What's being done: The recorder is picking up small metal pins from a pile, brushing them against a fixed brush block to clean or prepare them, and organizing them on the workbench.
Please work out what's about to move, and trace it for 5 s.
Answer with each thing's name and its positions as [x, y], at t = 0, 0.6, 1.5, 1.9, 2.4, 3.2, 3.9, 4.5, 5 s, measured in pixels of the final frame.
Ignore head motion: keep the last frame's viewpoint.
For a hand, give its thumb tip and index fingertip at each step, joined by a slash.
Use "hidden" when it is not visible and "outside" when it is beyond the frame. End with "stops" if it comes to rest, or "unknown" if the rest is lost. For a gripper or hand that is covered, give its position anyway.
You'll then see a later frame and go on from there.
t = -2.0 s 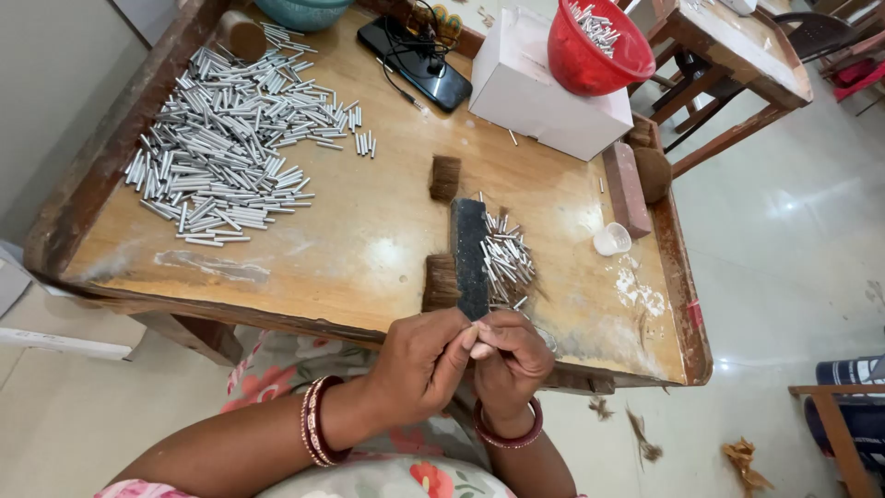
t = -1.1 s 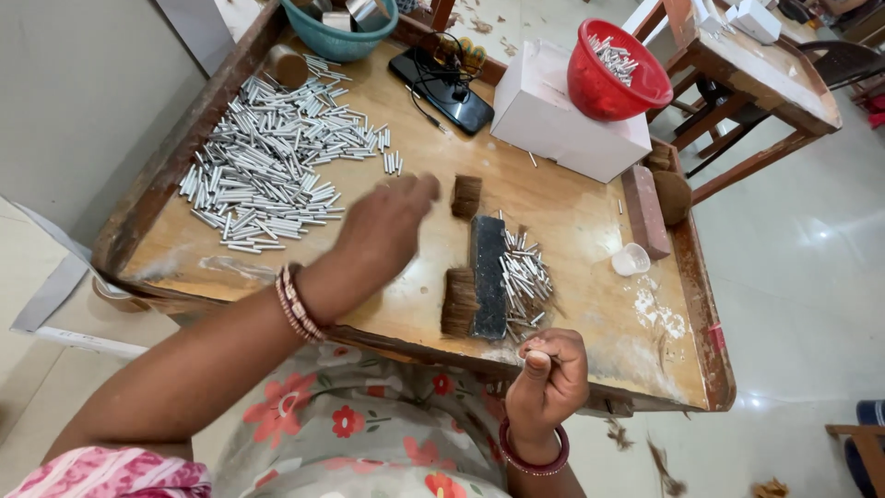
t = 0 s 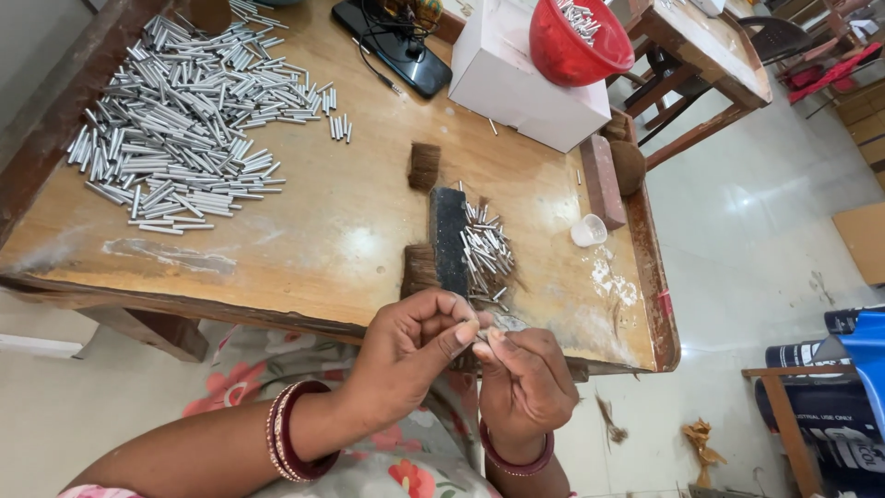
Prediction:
left hand: [467, 328]/[471, 329] [470, 334]/[471, 338] [472, 341]/[472, 350] [461, 335]/[462, 334] [424, 279]/[420, 248] [380, 233]/[376, 218] [416, 324]/[425, 276] [401, 303]/[409, 223] [407, 306]/[406, 262]
right hand: [475, 339]/[495, 335] [482, 349]/[500, 338] [478, 342]/[491, 347] [477, 342]/[489, 336] [500, 297]/[506, 274] [599, 270]/[603, 268] [443, 310]/[457, 298] [524, 311]/[484, 270] [423, 304]/[426, 302]

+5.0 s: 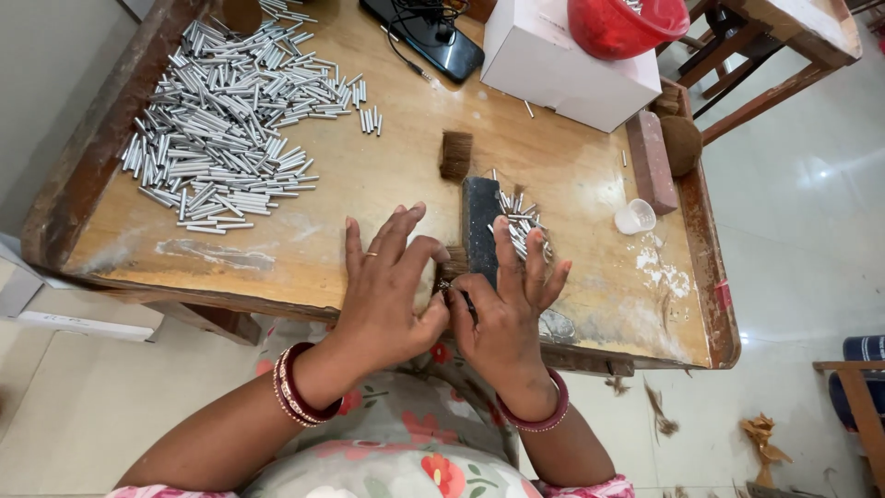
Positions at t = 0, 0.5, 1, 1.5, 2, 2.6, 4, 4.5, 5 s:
small silver metal tube: hidden hidden hidden hidden hidden [522, 311] [529, 343] [524, 347] [518, 342]
left hand: [439, 294]/[437, 250] [446, 304]/[441, 292] [492, 316]/[480, 318] [488, 314]/[473, 322] [279, 131]/[281, 126] [507, 300]/[512, 301] [515, 337]/[514, 338] [508, 341]/[508, 346] [505, 336]/[511, 342]
right hand: [455, 291]/[458, 289] [472, 290]/[475, 285] [497, 318]/[508, 309] [500, 324]/[502, 319] [540, 315]/[540, 309] [547, 330]/[539, 323] [530, 342]/[543, 341] [527, 342]/[538, 343] [518, 337]/[528, 341]

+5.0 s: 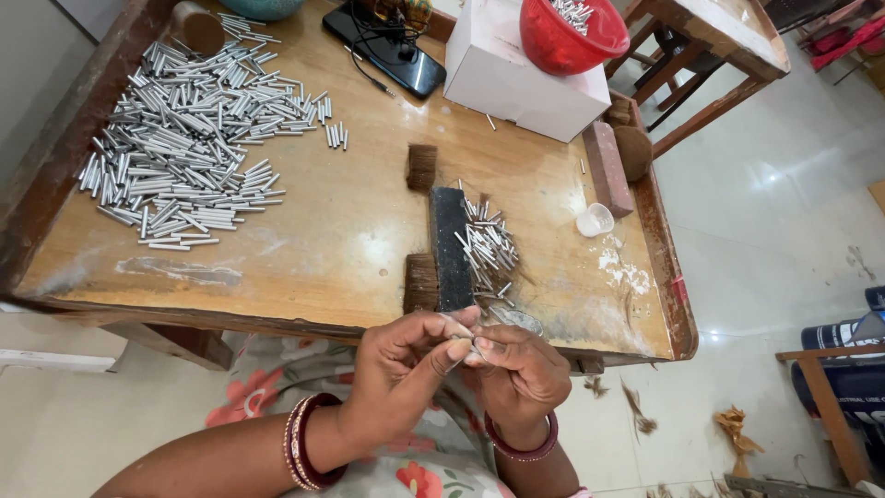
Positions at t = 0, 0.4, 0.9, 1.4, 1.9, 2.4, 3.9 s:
small tuft of brown bristles: hidden hidden hidden hidden [473, 352] [477, 345] [517, 339]
left hand: [459, 342]/[465, 347] [418, 328]/[424, 236] [368, 280]/[341, 217] [407, 318]/[404, 299] [445, 331]/[433, 333] [446, 325]/[435, 336] [247, 153]/[249, 144]
right hand: [474, 343]/[484, 346] [471, 302]/[484, 280] [426, 312]/[431, 304] [424, 304]/[428, 296] [465, 335]/[473, 327] [459, 327]/[464, 327] [499, 330]/[504, 324]

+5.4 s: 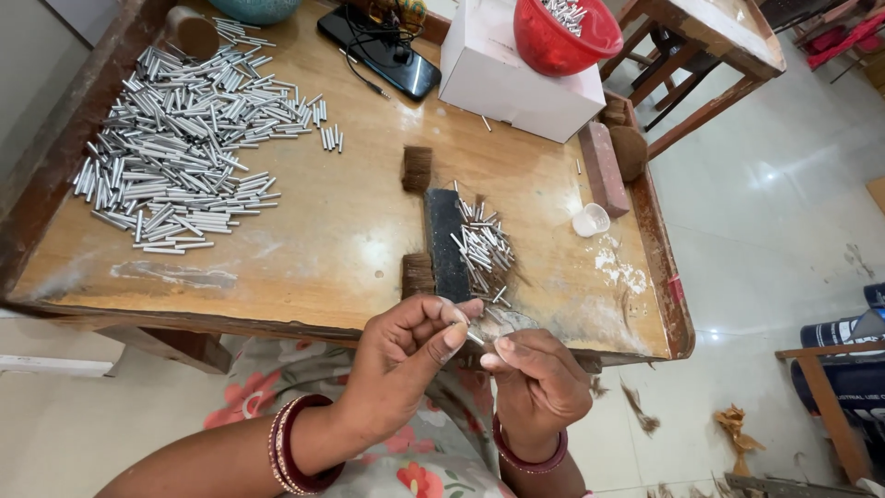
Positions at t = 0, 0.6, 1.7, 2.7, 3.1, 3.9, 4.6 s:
small tuft of brown bristles: hidden hidden hidden hidden [477, 352] [476, 357] [511, 337]
left hand: [454, 330]/[461, 325] [454, 338]/[459, 335] [451, 324]/[430, 246] [404, 320]/[402, 311] [451, 327]/[440, 333] [441, 344]/[432, 354] [242, 172]/[243, 167]
right hand: [483, 351]/[505, 340] [475, 341]/[485, 338] [454, 317]/[460, 306] [440, 308]/[443, 304] [463, 334]/[468, 323] [445, 349]/[454, 338] [496, 332]/[499, 325]

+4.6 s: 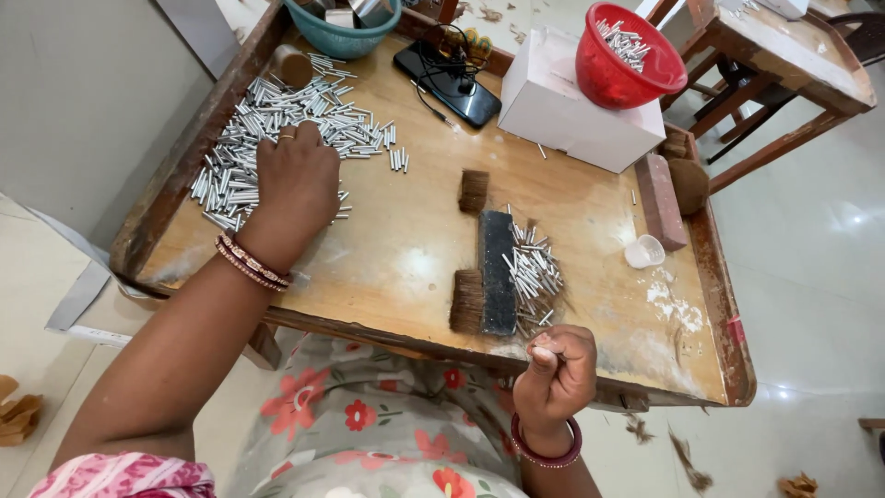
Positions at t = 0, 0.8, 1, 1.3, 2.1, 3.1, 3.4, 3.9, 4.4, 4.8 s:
small silver metal tube: hidden [530, 340] [529, 344] [528, 348] [521, 359] hidden hidden hidden hidden hidden
left hand: [323, 180]/[325, 176] [515, 326]/[515, 328] [512, 330]/[512, 332] [513, 339]/[518, 337] [508, 351]/[511, 349] [470, 338]/[480, 253] [486, 314]/[470, 252] [454, 329]/[456, 296] [456, 332]/[453, 321] [503, 343]/[489, 346]
right hand: [544, 348]/[547, 342] [552, 357]/[551, 349] [546, 357]/[550, 351] [534, 352]/[549, 351] [526, 357]/[535, 357] [517, 325]/[527, 308] [502, 333]/[512, 322] [470, 322]/[475, 317] [509, 327]/[513, 323] [512, 352]/[520, 339]

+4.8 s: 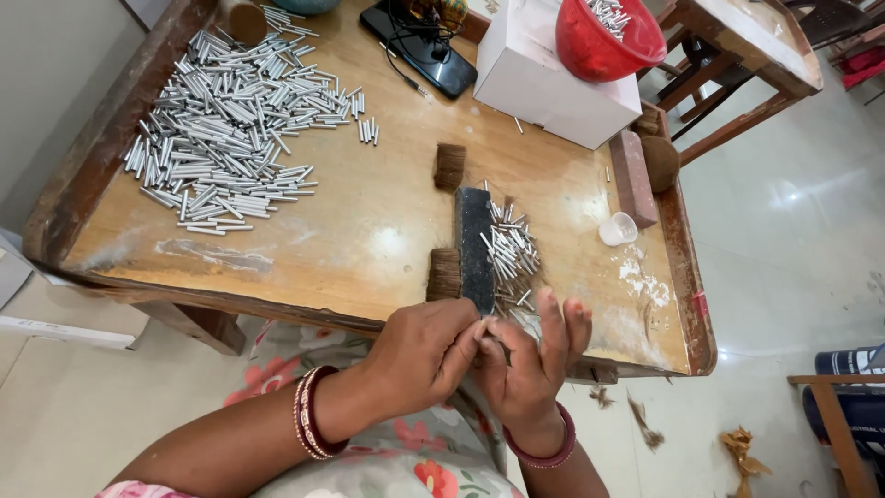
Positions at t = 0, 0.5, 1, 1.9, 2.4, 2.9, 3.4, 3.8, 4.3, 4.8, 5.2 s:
left hand: [481, 329]/[467, 332] [457, 314]/[448, 323] [474, 324]/[465, 332] [436, 260]/[453, 248] [495, 306]/[497, 311] [494, 322]/[499, 315] [496, 329]/[498, 327] [494, 327]/[504, 329] [493, 323]/[500, 329] [469, 293]/[458, 221] [466, 293]/[457, 223]
right hand: [491, 336]/[498, 322] [505, 339]/[510, 320] [483, 326]/[489, 326] [512, 328]/[513, 325] [533, 336]/[531, 328] [504, 344]/[531, 327] [510, 339]/[528, 334] [508, 332]/[521, 331] [505, 330]/[517, 331] [532, 279]/[542, 266] [481, 312]/[490, 298]

